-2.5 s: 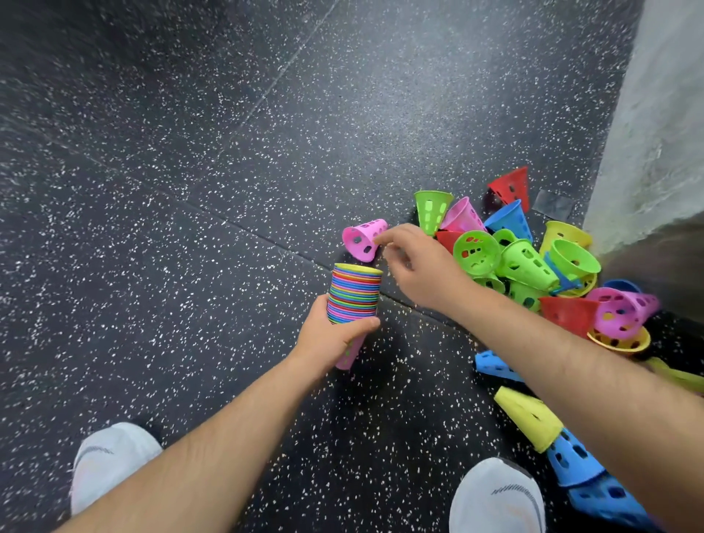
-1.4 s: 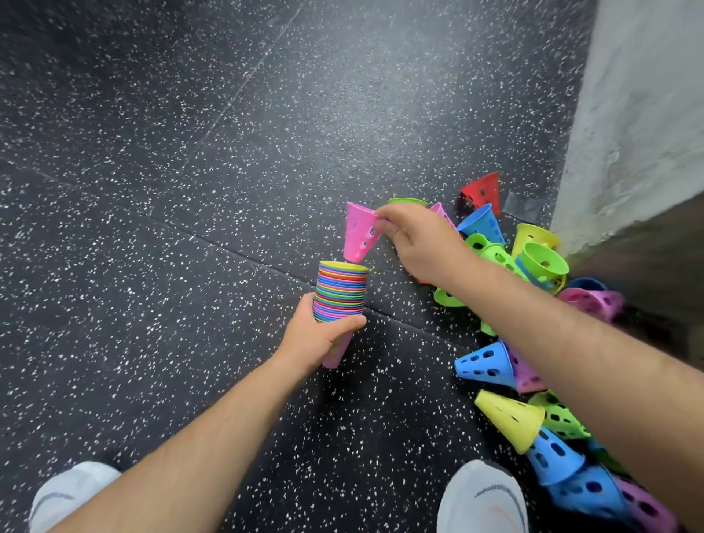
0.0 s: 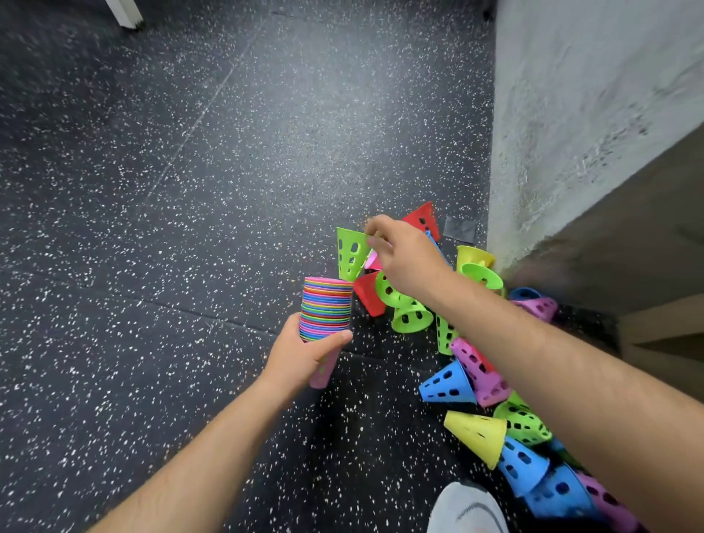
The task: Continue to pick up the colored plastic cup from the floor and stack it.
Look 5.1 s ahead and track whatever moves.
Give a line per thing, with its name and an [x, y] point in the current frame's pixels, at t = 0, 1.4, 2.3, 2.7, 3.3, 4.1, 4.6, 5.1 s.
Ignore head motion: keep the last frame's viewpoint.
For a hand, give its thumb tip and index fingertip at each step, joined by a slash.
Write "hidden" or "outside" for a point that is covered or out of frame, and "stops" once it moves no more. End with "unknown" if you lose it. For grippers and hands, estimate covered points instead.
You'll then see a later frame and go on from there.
tall stack of colored cups: [326, 316] [367, 336] [399, 243] [391, 244] [386, 300] [444, 398] [448, 389] [445, 389]
green plastic cup: [392, 290] [423, 269] hidden hidden hidden hidden hidden hidden
red plastic cup: [422, 220] [422, 220] [423, 212] [423, 205] [404, 254] hidden hidden hidden
red plastic cup: [487, 338] [487, 338] [487, 338] [487, 338] [487, 338] [485, 341] [492, 327] [460, 347]
left hand: [353, 336]/[327, 321] [390, 363]/[363, 343] [421, 271]/[395, 250] [413, 265]/[393, 254] [408, 332]/[383, 310] [469, 442]/[437, 401] [473, 432]/[440, 396] [469, 434]/[438, 392]
right hand: [372, 238]/[370, 238] [396, 269]/[421, 249] [436, 207]/[425, 194] [435, 198]/[431, 200] [427, 259]/[421, 259] [507, 355]/[493, 326] [524, 321]/[516, 317] [493, 361]/[481, 354]

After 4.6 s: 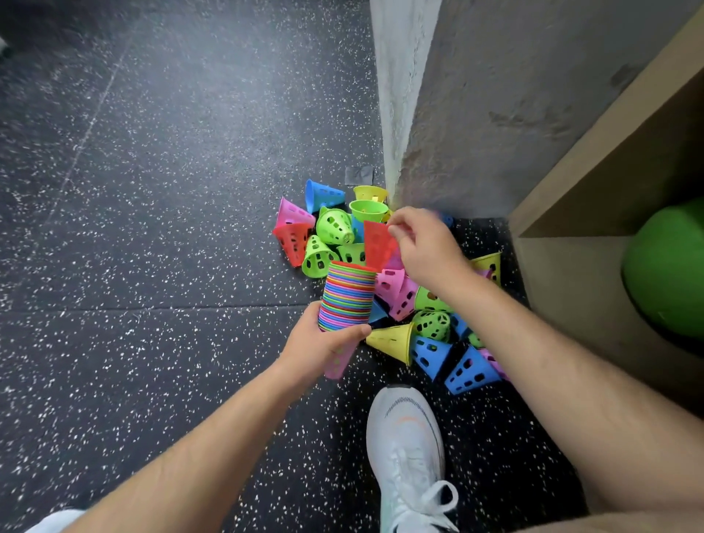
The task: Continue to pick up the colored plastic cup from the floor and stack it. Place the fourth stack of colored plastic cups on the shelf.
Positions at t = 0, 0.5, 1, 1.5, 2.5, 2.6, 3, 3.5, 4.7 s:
tall stack of colored cups: [347, 304] [343, 305] [361, 288] [370, 275] [368, 179] [407, 71] hidden hidden hidden
red plastic cup: [378, 244] [349, 265] hidden hidden hidden hidden hidden hidden hidden
pink plastic cup: [409, 231] [409, 231] [411, 231] [421, 194] hidden hidden hidden hidden hidden
left hand: [367, 331]/[346, 314] [363, 332]/[343, 311] [382, 318]/[360, 298] [388, 303]/[367, 283] [402, 237]/[378, 202] [447, 162]/[409, 120] unknown
right hand: [394, 228]/[390, 228] [367, 265]/[359, 264] [414, 242]/[410, 228] [399, 202]/[429, 189] [367, 165]/[389, 59] [415, 24]/outside unknown

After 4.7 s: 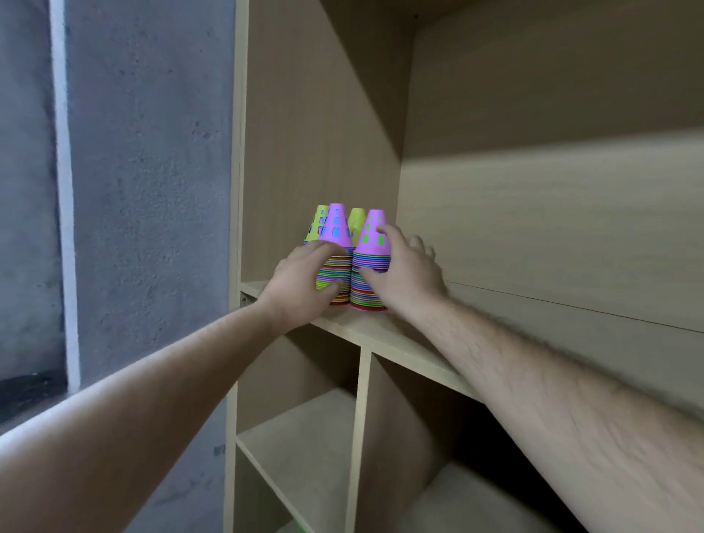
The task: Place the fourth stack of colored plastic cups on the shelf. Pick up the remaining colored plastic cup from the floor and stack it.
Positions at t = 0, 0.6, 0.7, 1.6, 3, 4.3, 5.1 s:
left hand: [338, 282]/[343, 254] outside outside outside outside outside outside
right hand: [365, 269]/[379, 230] outside outside outside outside outside outside

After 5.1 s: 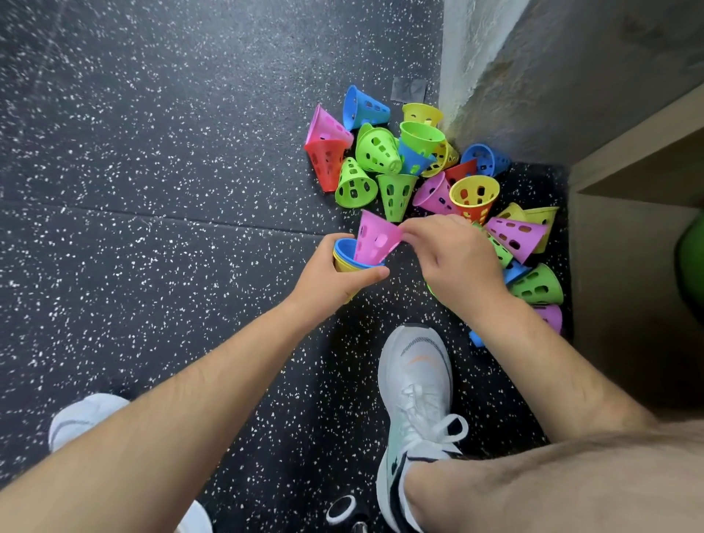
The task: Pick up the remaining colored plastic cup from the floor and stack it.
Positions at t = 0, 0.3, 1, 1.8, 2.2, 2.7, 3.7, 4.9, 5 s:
short stack of colored cups: [353, 262] [373, 272] [413, 288] [396, 292] [400, 288] [444, 302] [469, 304] [417, 263] [422, 260]
pink plastic cup: [375, 237] [378, 264] [415, 282] [398, 285] hidden hidden hidden hidden hidden
green plastic cup: hidden hidden [444, 278] [455, 261] [417, 258] [439, 291] [460, 293] hidden hidden
blue plastic cup: [476, 337] [476, 337] [476, 337] [476, 337] [476, 337] [476, 337] [515, 312] hidden hidden
pink plastic cup: [549, 318] [549, 318] [549, 318] [549, 318] [549, 318] [549, 318] [544, 306] [437, 243] [438, 246]
left hand: [386, 272]/[360, 243] [403, 288]/[379, 258] [441, 310]/[419, 275] [424, 314]/[403, 279] [428, 311]/[408, 274] [468, 333]/[449, 291] [494, 336]/[476, 294] [444, 292]/[423, 245] [448, 292]/[427, 246]
right hand: [412, 235]/[407, 231] [418, 277]/[406, 264] [452, 288]/[460, 273] [463, 267]/[464, 227] [426, 263]/[443, 254] [485, 309]/[494, 293] [519, 325]/[527, 317] [458, 257]/[453, 243] [458, 260]/[454, 244]

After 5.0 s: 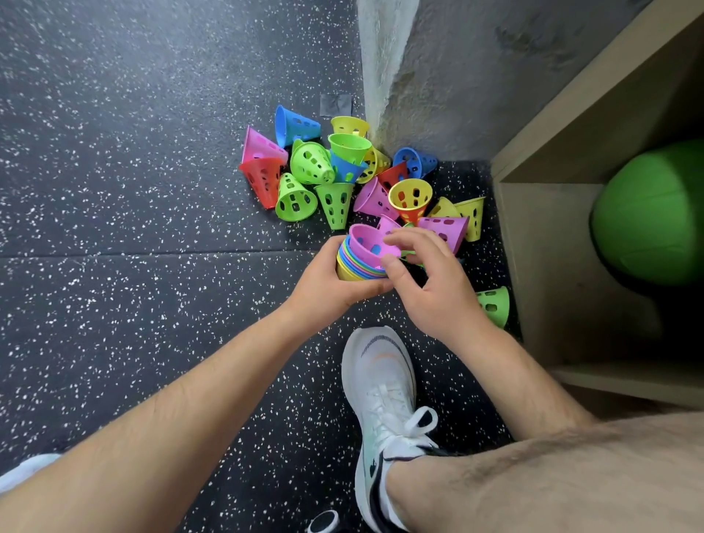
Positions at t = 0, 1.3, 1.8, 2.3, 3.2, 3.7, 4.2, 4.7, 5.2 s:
short stack of colored cups: [362, 260] [436, 288] [408, 272] [395, 285] [404, 299] [370, 297] [339, 327] [346, 321] [371, 292]
green plastic cup: [494, 306] [481, 265] [423, 253] [406, 278] hidden hidden hidden hidden hidden
blue plastic cup: [456, 262] [456, 262] [451, 266] [447, 269] [414, 256] [376, 285] [342, 317] [349, 308] hidden
green plastic cup: [425, 246] [425, 246] [425, 246] [425, 246] [425, 246] [425, 246] [380, 333] [391, 265] [381, 278]
left hand: [389, 287]/[365, 247] [462, 316]/[439, 273] [432, 298]/[412, 262] [425, 310]/[393, 274] [437, 325]/[400, 281] [393, 327]/[369, 294] [367, 351]/[339, 317] [375, 341]/[348, 309] [399, 310]/[374, 283]
right hand: [390, 255]/[385, 241] [508, 272]/[503, 268] [448, 269]/[438, 261] [443, 267]/[458, 272] [455, 260]/[448, 253] [401, 303]/[391, 295] [396, 344]/[370, 341] [408, 275]/[407, 264] [390, 289]/[384, 273]

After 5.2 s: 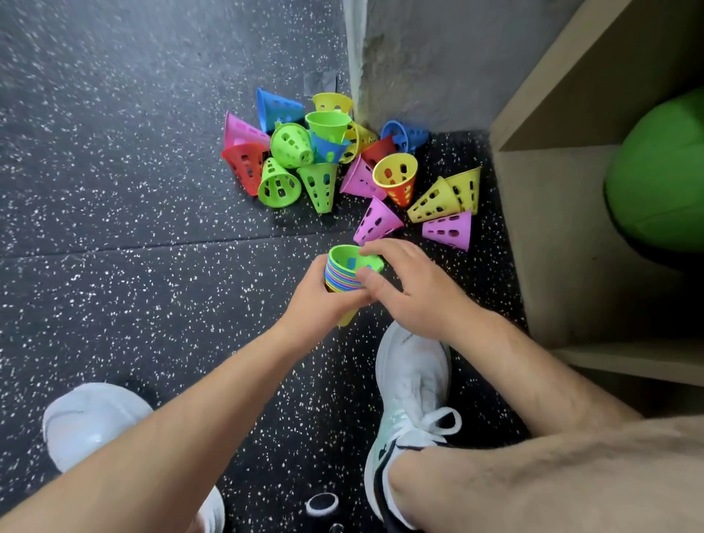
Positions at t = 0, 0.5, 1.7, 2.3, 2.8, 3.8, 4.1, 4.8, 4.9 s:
short stack of colored cups: [350, 275] [344, 248] [360, 228] [353, 222] [361, 229] [407, 243] [406, 242] [382, 222] [380, 221]
green plastic cup: [355, 259] [347, 237] hidden hidden hidden hidden hidden hidden hidden
pink plastic cup: [377, 222] [376, 218] [365, 213] [355, 206] hidden hidden hidden hidden hidden
nested yellow and red cups: [396, 178] [396, 178] [396, 172] [395, 181] [367, 201] [413, 231] hidden hidden hidden
pink plastic cup: [449, 230] [449, 230] [449, 230] [449, 230] [449, 230] [455, 221] [431, 204] [387, 211] [384, 211]
yellow plastic cup: [435, 201] [435, 201] [435, 201] [435, 201] [435, 201] [435, 201] [435, 201] [426, 195] [418, 203]
left hand: [377, 292]/[355, 266] [366, 268]/[347, 244] [384, 248]/[363, 224] [375, 239]/[366, 223] [385, 249]/[369, 228] [426, 266]/[407, 241] [425, 266]/[405, 242] [402, 247]/[384, 225] [399, 247]/[381, 226]
right hand: [363, 270]/[362, 254] [387, 217]/[391, 208] [400, 203]/[394, 186] [414, 175]/[410, 169] [388, 204]/[384, 195] [486, 220]/[481, 217] [468, 203]/[463, 195] [425, 188]/[440, 174] [426, 191]/[430, 184]

